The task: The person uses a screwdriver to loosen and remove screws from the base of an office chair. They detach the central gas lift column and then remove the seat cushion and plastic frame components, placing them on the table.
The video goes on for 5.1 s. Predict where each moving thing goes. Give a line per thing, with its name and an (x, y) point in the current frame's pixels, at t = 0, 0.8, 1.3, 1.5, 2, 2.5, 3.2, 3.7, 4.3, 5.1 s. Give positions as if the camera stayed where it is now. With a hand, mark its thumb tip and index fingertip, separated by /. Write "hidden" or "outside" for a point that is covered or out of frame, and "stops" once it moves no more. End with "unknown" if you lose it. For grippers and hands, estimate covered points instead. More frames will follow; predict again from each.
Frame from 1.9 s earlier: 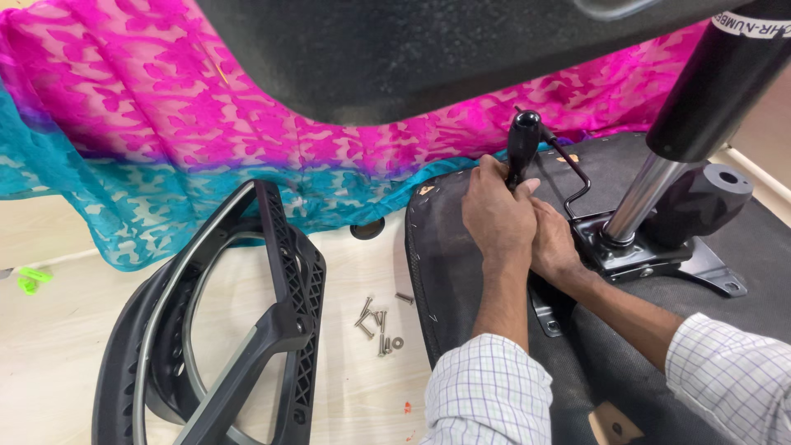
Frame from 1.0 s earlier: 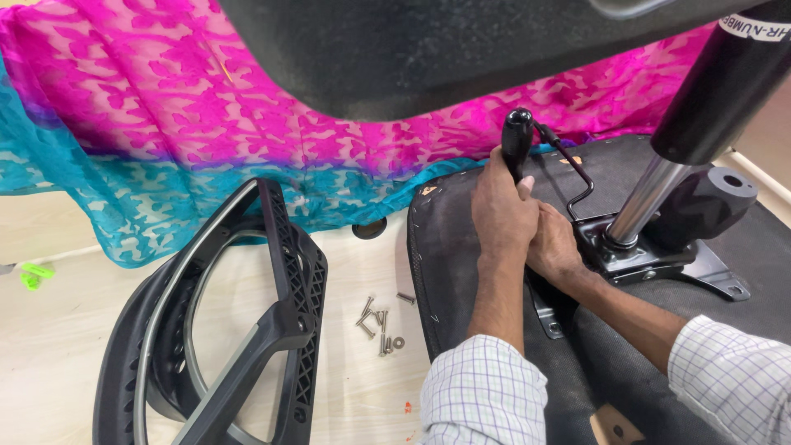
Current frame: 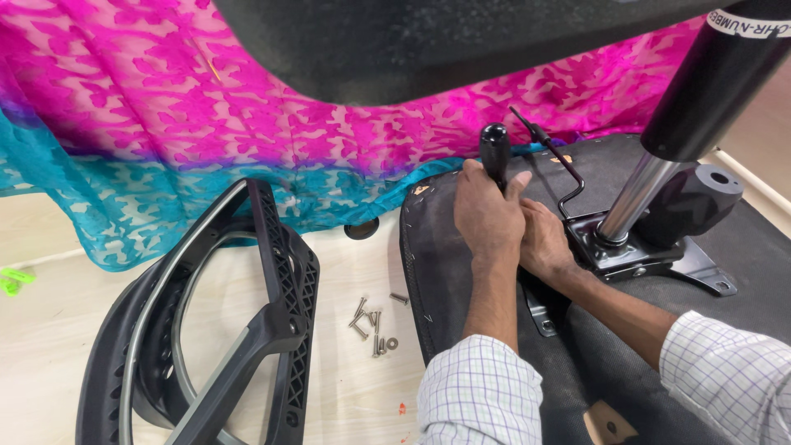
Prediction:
black-handled screwdriver: (497, 166) (511, 165) (501, 156) (508, 154) (515, 147) (532, 157) (529, 158) (482, 159) (474, 175) (354, 262)
left hand: (527, 174)/(487, 172) (523, 191)/(503, 156) (525, 172)/(491, 170) (524, 179)/(507, 161) (544, 171)/(508, 160) (543, 185)/(522, 180) (529, 189)/(526, 182) (519, 175)/(488, 167) (504, 175)/(483, 172) (390, 254)/(368, 253)
right hand: (498, 234)/(508, 220) (501, 233)/(513, 212) (499, 232)/(516, 216) (502, 227)/(516, 209) (504, 226)/(517, 213) (504, 229)/(516, 213) (503, 233)/(513, 212) (505, 233)/(509, 208) (507, 226)/(506, 202) (432, 254)/(430, 245)

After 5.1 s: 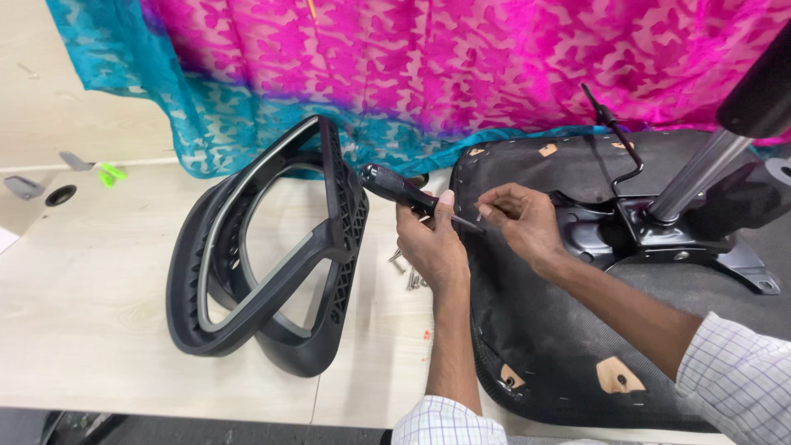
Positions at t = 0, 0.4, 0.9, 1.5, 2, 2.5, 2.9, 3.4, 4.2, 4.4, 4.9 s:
black-handled screwdriver: (414, 198) (370, 221) (358, 222) (452, 213) (682, 249) outside outside outside outside outside outside
small metal screw: (481, 215) (431, 258) (422, 279) (430, 276) (437, 274) (437, 274) (437, 274) (437, 274) hidden hidden hidden
left hand: (450, 194)/(427, 193) (399, 227)/(382, 223) (380, 235)/(367, 229) (460, 247)/(450, 227) (673, 293)/(659, 268) outside outside outside/(789, 331) outside outside outside/(774, 138)
right hand: (484, 210)/(482, 202) (440, 257)/(424, 250) (424, 269)/(422, 272) (478, 215)/(493, 178) (699, 255)/(701, 194) outside outside outside outside outside outside

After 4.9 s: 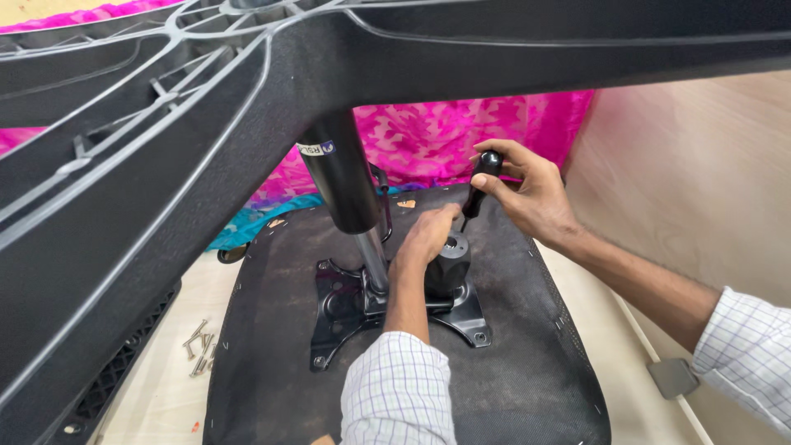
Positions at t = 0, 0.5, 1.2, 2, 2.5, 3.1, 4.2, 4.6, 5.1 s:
black-handled screwdriver: (478, 192) (472, 193) (473, 194) (474, 192) (471, 185) (470, 184) (479, 184) (473, 192) (462, 193)
left hand: (453, 207)/(448, 214) (462, 234)/(461, 243) (448, 225)/(449, 234) (430, 145)/(437, 138) (463, 193)/(449, 205) (460, 223)/(462, 232) (456, 229)/(455, 238) (457, 229)/(460, 239) (450, 228)/(453, 236)
right hand: (475, 180)/(477, 147) (465, 184)/(469, 150) (465, 188)/(470, 153) (469, 182)/(471, 148) (466, 178)/(467, 144) (466, 176)/(466, 142) (476, 174)/(479, 140) (464, 190)/(474, 150) (452, 193)/(461, 153)

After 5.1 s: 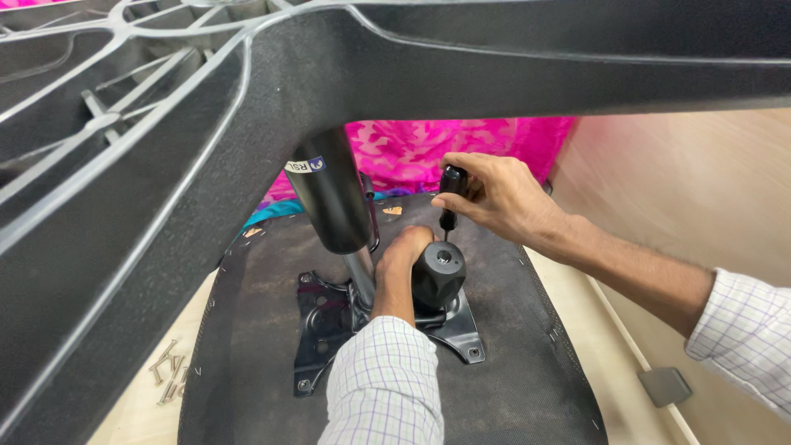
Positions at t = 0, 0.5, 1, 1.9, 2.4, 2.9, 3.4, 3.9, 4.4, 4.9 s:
black-handled screwdriver: (450, 205) (451, 204) (443, 209) (443, 204) (445, 199) (449, 199) (446, 193) (448, 189) (448, 193) (457, 192)
left hand: (435, 236)/(438, 244) (403, 234)/(401, 228) (506, 295)/(449, 265) (492, 276)/(450, 255) (491, 277)/(451, 258) (489, 278)/(447, 257) (490, 275)/(450, 256) (490, 274)/(449, 254) stops
right hand: (440, 206)/(448, 163) (448, 204)/(436, 164) (435, 199)/(433, 160) (435, 198)/(427, 163) (438, 189)/(435, 152) (448, 184)/(444, 150) (443, 183)/(438, 146) (444, 172)/(436, 144) (445, 180)/(436, 147) (466, 169)/(463, 147)

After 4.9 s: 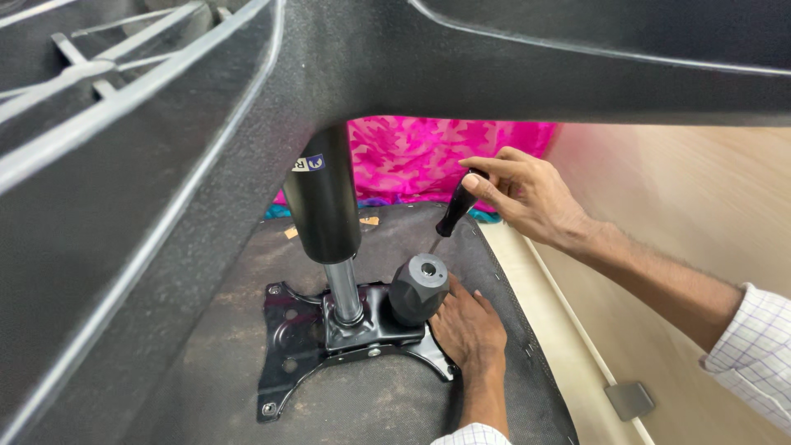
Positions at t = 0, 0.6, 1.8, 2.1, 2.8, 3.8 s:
left hand: (477, 292)/(440, 272) (477, 293)/(441, 275) (475, 288)/(453, 288) stops
right hand: (468, 187)/(466, 164) (453, 205)/(452, 175) (446, 196)/(441, 168) (447, 188)/(432, 160) (447, 191)/(443, 175) (455, 179)/(443, 167)

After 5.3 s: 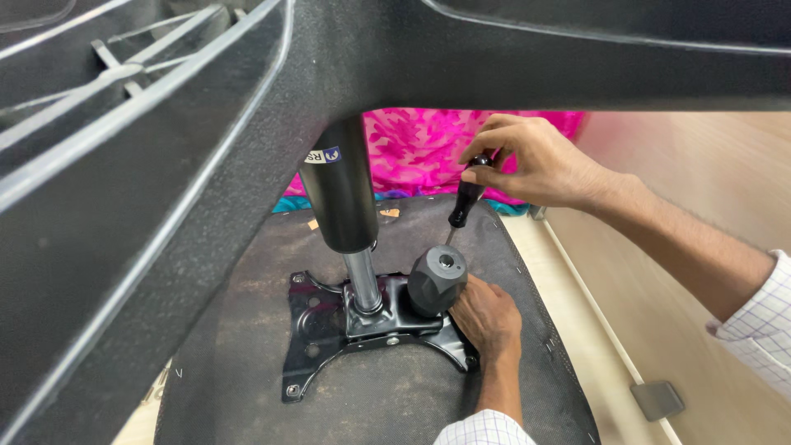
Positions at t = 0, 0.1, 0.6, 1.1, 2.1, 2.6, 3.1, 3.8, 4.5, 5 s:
right hand: (468, 183)/(461, 162) (472, 184)/(462, 149) (466, 172)/(465, 153) (461, 176)/(458, 156) (459, 174)/(458, 150) (463, 172)/(456, 151) (463, 170)/(459, 147) (461, 171)/(469, 154) (474, 167)/(467, 144) (464, 164)/(475, 154)

